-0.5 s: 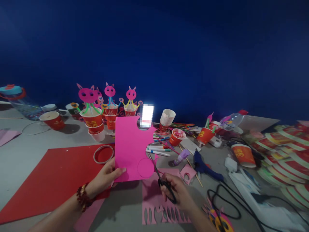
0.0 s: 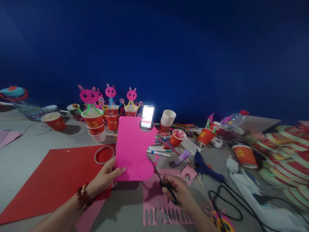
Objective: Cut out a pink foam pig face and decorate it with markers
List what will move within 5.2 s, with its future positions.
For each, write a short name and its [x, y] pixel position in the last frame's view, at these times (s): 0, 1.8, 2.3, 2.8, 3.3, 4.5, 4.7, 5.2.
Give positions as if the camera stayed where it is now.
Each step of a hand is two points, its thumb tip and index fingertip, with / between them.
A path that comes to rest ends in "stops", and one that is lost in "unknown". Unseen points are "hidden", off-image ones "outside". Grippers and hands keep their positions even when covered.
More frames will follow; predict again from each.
bright pink foam sheet: [134, 149] hidden [137, 152] [141, 149] [146, 148] [147, 150] stops
black-handled scissors: [163, 182] [162, 186] [162, 186] [161, 184] [159, 186] stops
right hand: [160, 188]/[168, 190] [158, 193]/[169, 192] [158, 195]/[170, 192] [157, 193]/[168, 191] [157, 193]/[163, 193] [158, 195]/[166, 194] stops

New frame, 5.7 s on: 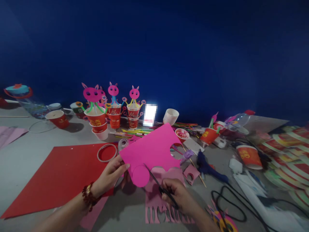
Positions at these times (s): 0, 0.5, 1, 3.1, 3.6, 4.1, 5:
bright pink foam sheet: [150, 151] [152, 151] [155, 157] [157, 165] [156, 166] [155, 166] [143, 142]
left hand: [131, 163]/[135, 155] [131, 162]/[135, 155] [133, 165]/[136, 163] [131, 165]/[135, 158] [131, 165]/[136, 159] [132, 166]/[135, 160] [132, 164]/[132, 175]
right hand: [160, 198]/[170, 194] [158, 200]/[169, 195] [161, 201]/[168, 196] [161, 201]/[163, 204] [162, 201]/[166, 210] unknown

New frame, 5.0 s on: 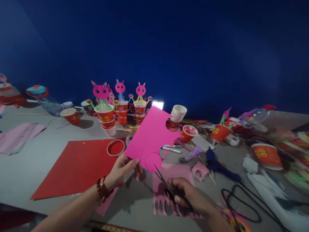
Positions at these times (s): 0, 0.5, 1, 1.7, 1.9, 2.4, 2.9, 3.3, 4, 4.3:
bright pink foam sheet: [150, 138] [155, 144] [155, 145] [158, 145] [159, 146] [155, 150] [156, 149] [155, 145] stops
left hand: [140, 159]/[140, 169] [144, 163]/[144, 170] [144, 164]/[144, 171] [144, 162]/[141, 168] [144, 162]/[141, 166] [143, 162]/[142, 163] [142, 162]/[140, 163] [142, 161]/[142, 156] stops
right hand: [172, 197]/[173, 195] [166, 199]/[170, 198] [164, 200]/[170, 199] [164, 201]/[173, 197] [164, 201]/[173, 197] [163, 200]/[174, 197] [163, 201]/[175, 196] [164, 200]/[175, 194] [167, 199]/[176, 194] [167, 199]/[177, 194]

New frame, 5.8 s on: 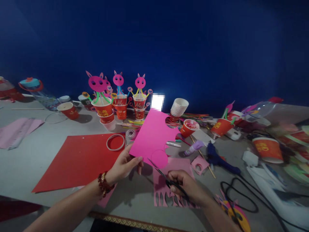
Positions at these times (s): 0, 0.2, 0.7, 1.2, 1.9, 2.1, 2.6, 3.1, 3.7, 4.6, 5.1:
left hand: [143, 156]/[142, 149] [143, 156]/[142, 149] [144, 158]/[142, 151] [144, 158]/[142, 151] [144, 159]/[143, 153] [144, 160]/[143, 153] [144, 161]/[142, 157] [144, 161]/[143, 158] [143, 159]/[142, 158] [145, 162]/[143, 155] [145, 162]/[143, 155]
right hand: [169, 190]/[178, 185] [169, 188]/[177, 185] [168, 187]/[174, 187] [169, 188]/[176, 185] [169, 186]/[173, 186] [168, 185]/[173, 185] [170, 187]/[173, 186] [169, 184]/[172, 185] [168, 186]/[174, 184] [170, 184]/[171, 186] [168, 183]/[172, 184]

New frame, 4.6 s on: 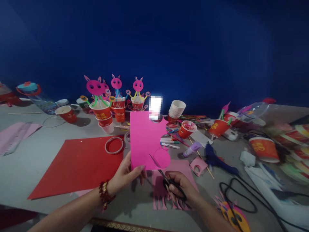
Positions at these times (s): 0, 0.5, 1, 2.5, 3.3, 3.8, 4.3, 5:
bright pink foam sheet: [146, 142] [146, 142] [145, 142] [143, 145] [141, 147] [141, 148] stops
right hand: [169, 186]/[170, 188] [167, 185]/[171, 186] [167, 185]/[172, 186] [172, 188]/[170, 189] [172, 188]/[170, 187] [173, 187]/[169, 188] [173, 190]/[169, 187] [174, 190]/[171, 186]

